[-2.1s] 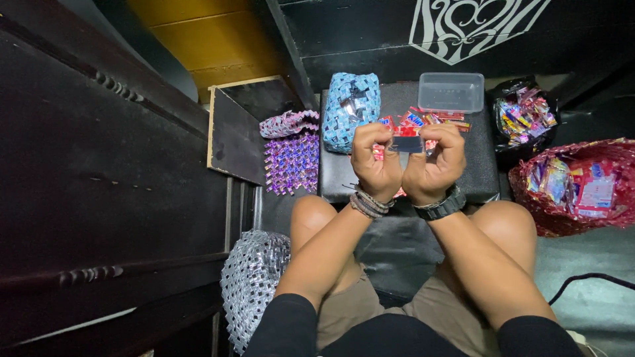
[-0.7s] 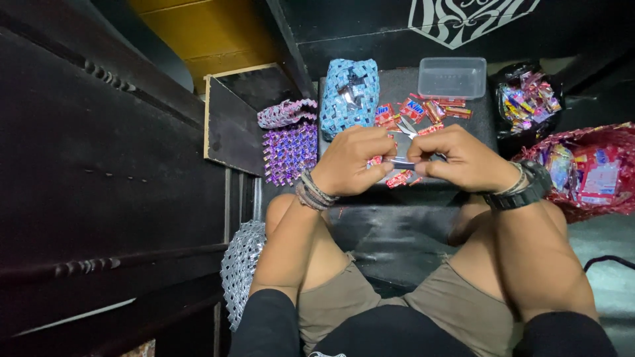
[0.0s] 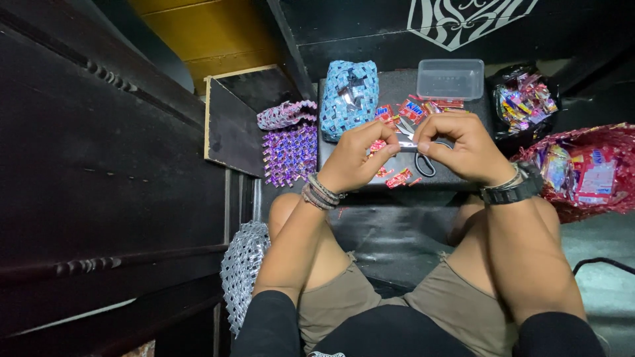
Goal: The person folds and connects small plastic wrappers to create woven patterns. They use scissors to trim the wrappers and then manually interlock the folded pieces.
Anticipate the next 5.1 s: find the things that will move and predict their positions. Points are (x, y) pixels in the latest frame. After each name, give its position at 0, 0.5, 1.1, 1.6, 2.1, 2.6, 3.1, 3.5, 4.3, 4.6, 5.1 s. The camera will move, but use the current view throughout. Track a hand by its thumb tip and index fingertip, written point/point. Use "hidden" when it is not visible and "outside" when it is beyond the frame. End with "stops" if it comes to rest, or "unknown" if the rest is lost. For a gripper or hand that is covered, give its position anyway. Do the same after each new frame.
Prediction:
small silver wrapper strip: (408, 148) (400, 120) (397, 114) (400, 111) (404, 107) (399, 107) (401, 123) (402, 123) (397, 117) (403, 112) (403, 111)
left hand: (398, 147)/(396, 147) (396, 125)/(395, 116) (392, 114)/(391, 114) (383, 108)/(385, 112) (398, 114)/(392, 111) (395, 119)/(391, 100) (397, 124)/(398, 116) (395, 125)/(398, 125) (389, 116)/(390, 115) (388, 113)/(389, 112) (394, 117)/(396, 111)
right hand: (414, 145)/(423, 151) (405, 118)/(417, 107) (404, 111)/(406, 112) (419, 102)/(411, 109) (419, 104)/(424, 91) (413, 115)/(405, 98) (407, 124)/(407, 115) (407, 125)/(409, 119) (406, 114)/(412, 104) (419, 104)/(420, 96) (415, 107)/(410, 97)

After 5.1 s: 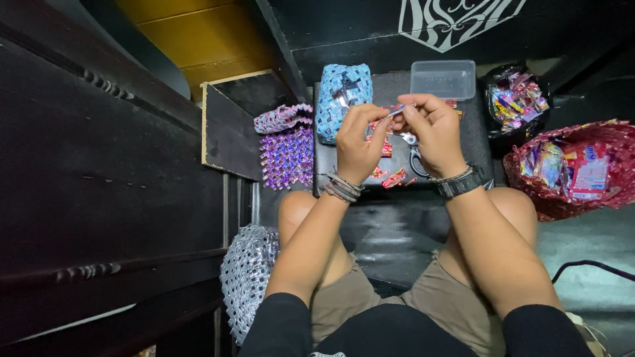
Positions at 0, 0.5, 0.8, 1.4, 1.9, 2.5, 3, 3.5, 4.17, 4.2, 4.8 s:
left hand: (386, 118)/(387, 111) (389, 115)/(388, 112) (383, 113)/(381, 112) (367, 109)/(373, 111) (391, 123)/(397, 110) (384, 116)/(387, 110) (374, 112)/(381, 101) (394, 125)/(398, 117) (368, 107)/(373, 95) (364, 106)/(370, 95) (388, 119)/(394, 115)
right hand: (407, 107)/(402, 98) (395, 117)/(399, 98) (390, 114)/(392, 111) (399, 107)/(395, 94) (409, 108)/(403, 102) (391, 116)/(394, 107) (400, 110)/(399, 106) (400, 115)/(400, 112) (399, 111)/(399, 114) (400, 110)/(400, 114) (395, 125)/(398, 113)

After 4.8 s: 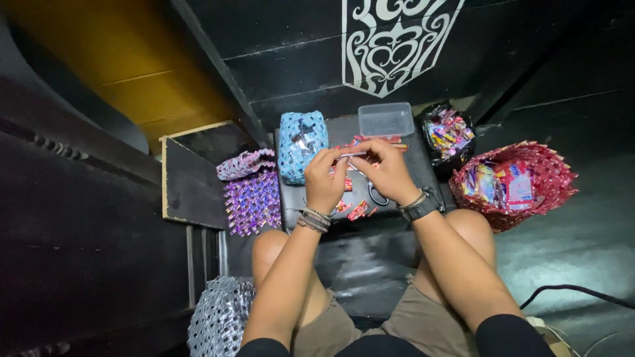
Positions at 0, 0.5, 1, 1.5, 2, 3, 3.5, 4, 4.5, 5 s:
small silver wrapper strip: (351, 155) (351, 153) (349, 150) (350, 150) (347, 144) (350, 149) (345, 153) (345, 155) (335, 153) hidden
left hand: (344, 156)/(348, 152) (340, 154)/(344, 153) (342, 152)/(341, 142) (346, 153)/(346, 150) (336, 146)/(338, 144) (347, 155)/(348, 142) (337, 153)/(339, 148) (339, 154)/(338, 152) (241, 149)/(248, 147) (234, 151)/(243, 149)
right hand: (350, 161)/(352, 150) (359, 152)/(359, 150) (359, 155)/(354, 137) (355, 151)/(354, 147) (360, 141)/(354, 143) (362, 140)/(362, 148) (350, 154)/(350, 144) (354, 154)/(353, 149) (343, 153)/(344, 152) (333, 146)/(329, 150)

